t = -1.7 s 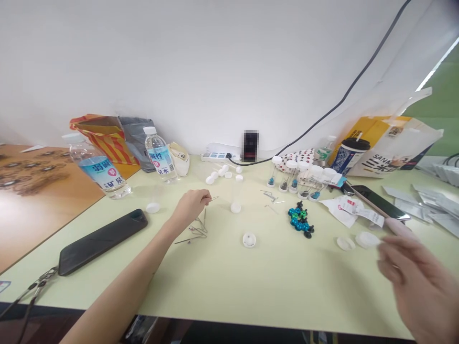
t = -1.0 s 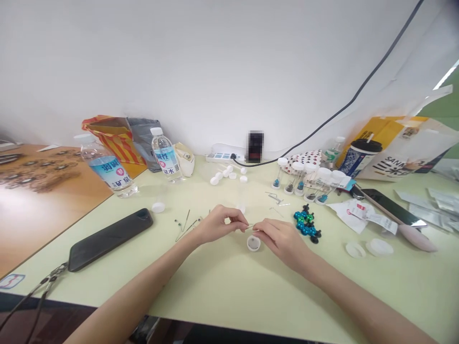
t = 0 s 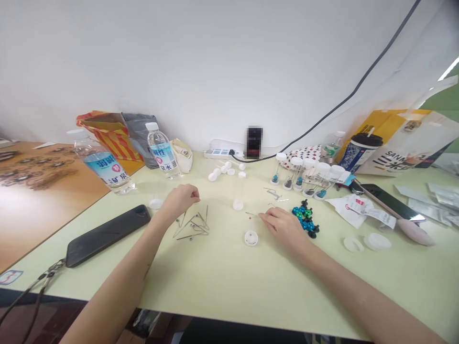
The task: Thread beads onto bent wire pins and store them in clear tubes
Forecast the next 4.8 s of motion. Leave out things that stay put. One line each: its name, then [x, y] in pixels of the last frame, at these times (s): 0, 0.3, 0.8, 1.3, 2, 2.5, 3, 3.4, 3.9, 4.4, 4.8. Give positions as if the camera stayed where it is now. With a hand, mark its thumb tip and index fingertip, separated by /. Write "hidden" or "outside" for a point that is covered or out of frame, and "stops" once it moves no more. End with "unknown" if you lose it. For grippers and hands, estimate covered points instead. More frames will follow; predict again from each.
bent wire pin with reddish tip: [252, 215] [251, 215] [250, 217] [252, 212] [251, 210] [255, 210] [251, 214] [244, 217] [240, 219] stops
bent wire pin with small bead tip: hidden hidden hidden hidden hidden [216, 214] [222, 219] [221, 217] [209, 191] [201, 207] [210, 205]
left hand: [197, 200]/[196, 203] [209, 204]/[202, 207] [211, 201]/[207, 205] [208, 194]/[209, 196] [213, 208]/[208, 214] [215, 213]/[214, 216] [215, 218]/[217, 221] [219, 214]/[217, 223] [207, 192]/[208, 193] [203, 203]/[205, 198] [203, 200]/[200, 193]
right hand: [266, 218]/[261, 220] [264, 221]/[260, 221] [263, 221]/[262, 224] [269, 225]/[252, 217] [272, 225]/[255, 213] [277, 227]/[262, 214] [273, 229]/[258, 220] [270, 226]/[256, 216] [260, 224]/[258, 225] [259, 226]/[258, 226] [264, 231]/[251, 225]

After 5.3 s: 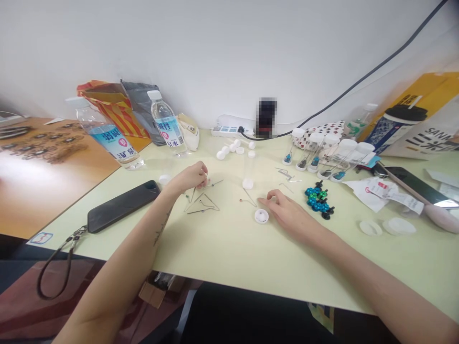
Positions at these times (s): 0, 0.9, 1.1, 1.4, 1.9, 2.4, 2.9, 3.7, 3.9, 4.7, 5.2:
bent wire pin with dark tip: [205, 181] [201, 165] [219, 165] [252, 179] [261, 189] [280, 202] stops
shiny blue bead ornament: hidden hidden [310, 194] [303, 191] [274, 211] stops
left hand: [205, 183]/[208, 176] [202, 162]/[207, 162] [220, 159]/[225, 163] [250, 180]/[252, 181] [264, 195]/[262, 189] [263, 194]/[261, 195] [269, 223]/[268, 203] [274, 232]/[277, 208] [274, 232]/[278, 210] [273, 233]/[277, 210] [274, 234]/[274, 215]
right hand: [275, 211]/[259, 203] [302, 189]/[303, 188] [310, 191]/[314, 190] [303, 190]/[302, 194] [281, 205]/[271, 197] [282, 205]/[278, 208] [280, 201]/[281, 205] [280, 200]/[281, 206] [280, 200]/[280, 206] [280, 200]/[280, 204] [280, 203]/[278, 210]

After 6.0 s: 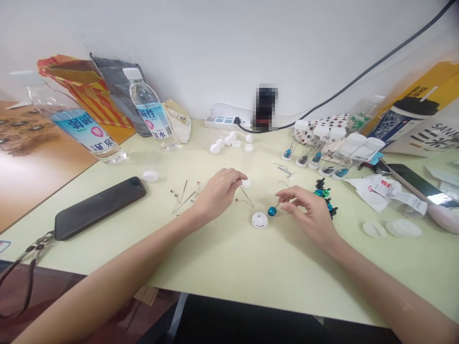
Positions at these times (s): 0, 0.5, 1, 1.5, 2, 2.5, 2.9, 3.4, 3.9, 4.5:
thin metal applicator stick: hidden hidden hidden hidden [295, 178] [271, 217] [262, 223] stops
left hand: [240, 182]/[247, 183] [219, 172]/[222, 177] [207, 176]/[206, 180] [239, 197]/[239, 202] [262, 233]/[260, 217] [254, 227]/[259, 219] [255, 230]/[258, 223] [258, 234]/[260, 228] stops
right hand: [283, 201]/[278, 200] [299, 187]/[291, 182] [290, 195]/[288, 193] [303, 200]/[293, 203] [304, 186]/[297, 180] [289, 220]/[277, 219] [271, 223]/[265, 227] [272, 222]/[262, 228] stops

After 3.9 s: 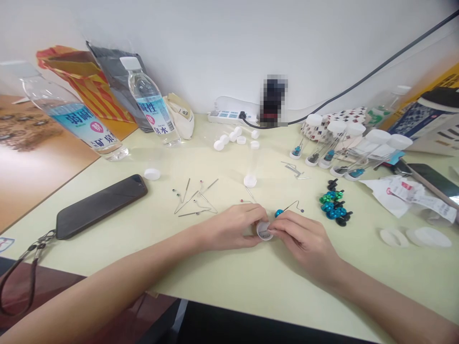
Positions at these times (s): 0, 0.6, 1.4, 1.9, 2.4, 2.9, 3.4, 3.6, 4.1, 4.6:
small round white cap dish: [265, 230] [265, 231] [266, 232] [266, 232] [266, 232] [266, 232] [263, 231] [263, 229] [260, 220] [259, 226]
left hand: [265, 239]/[267, 232] [265, 239]/[268, 232] [272, 240]/[267, 235] [270, 241]/[268, 235] [271, 240]/[267, 234] [270, 241]/[267, 233] [261, 240]/[265, 233] [262, 239]/[265, 230] [260, 234]/[260, 219] [260, 243]/[261, 225]

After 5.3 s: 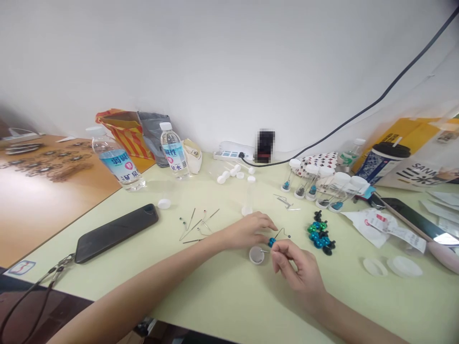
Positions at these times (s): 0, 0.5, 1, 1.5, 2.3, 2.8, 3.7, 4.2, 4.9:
bent wire pin with dark tip: [281, 230] [280, 226] [254, 216] [255, 210] [257, 213] [259, 215] [264, 220] [267, 231] [255, 214]
shiny blue bead ornament: [272, 242] [273, 238] [259, 235] [258, 232] [259, 235] [259, 235] [260, 235] [255, 235] [256, 233]
thin metal applicator stick: [268, 251] [267, 256] [272, 244] [274, 237] [271, 240] [270, 240] [272, 242] [270, 243] [271, 237]
left hand: [269, 242]/[278, 235] [275, 244]/[280, 247] [264, 244]/[269, 237] [263, 245]/[264, 238] [267, 247]/[266, 240] [267, 247]/[266, 240] [264, 242]/[266, 243] [264, 240]/[266, 246] [264, 239]/[265, 241]
right hand: [276, 252]/[275, 262] [276, 255]/[276, 267] [282, 247]/[280, 253] [281, 240]/[279, 247] [277, 244]/[277, 251] [277, 244]/[277, 251] [279, 246]/[276, 253] [273, 247]/[271, 251] [282, 241]/[275, 240]

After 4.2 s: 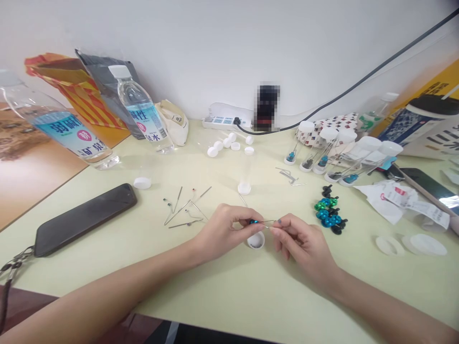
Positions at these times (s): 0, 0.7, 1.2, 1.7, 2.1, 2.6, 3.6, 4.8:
bent wire pin with dark tip: [270, 221] [254, 198] [253, 200] [255, 201] [248, 192] [250, 193] [256, 201] [256, 207]
thin metal applicator stick: [270, 226] [273, 221] [270, 224] [271, 224] [270, 217] [269, 218] [270, 222] [270, 222]
left hand: [264, 226]/[266, 232] [265, 225]/[265, 225] [263, 229]/[266, 226] [264, 228]/[264, 225] [264, 219]/[262, 222] [263, 221]/[263, 220] [265, 226]/[263, 228] [263, 223]/[263, 225]
right hand: [275, 232]/[272, 235] [286, 226]/[278, 225] [288, 229]/[278, 229] [282, 230]/[271, 230] [281, 230]/[272, 219] [286, 228]/[272, 222] [283, 226]/[275, 222] [279, 226]/[272, 220]

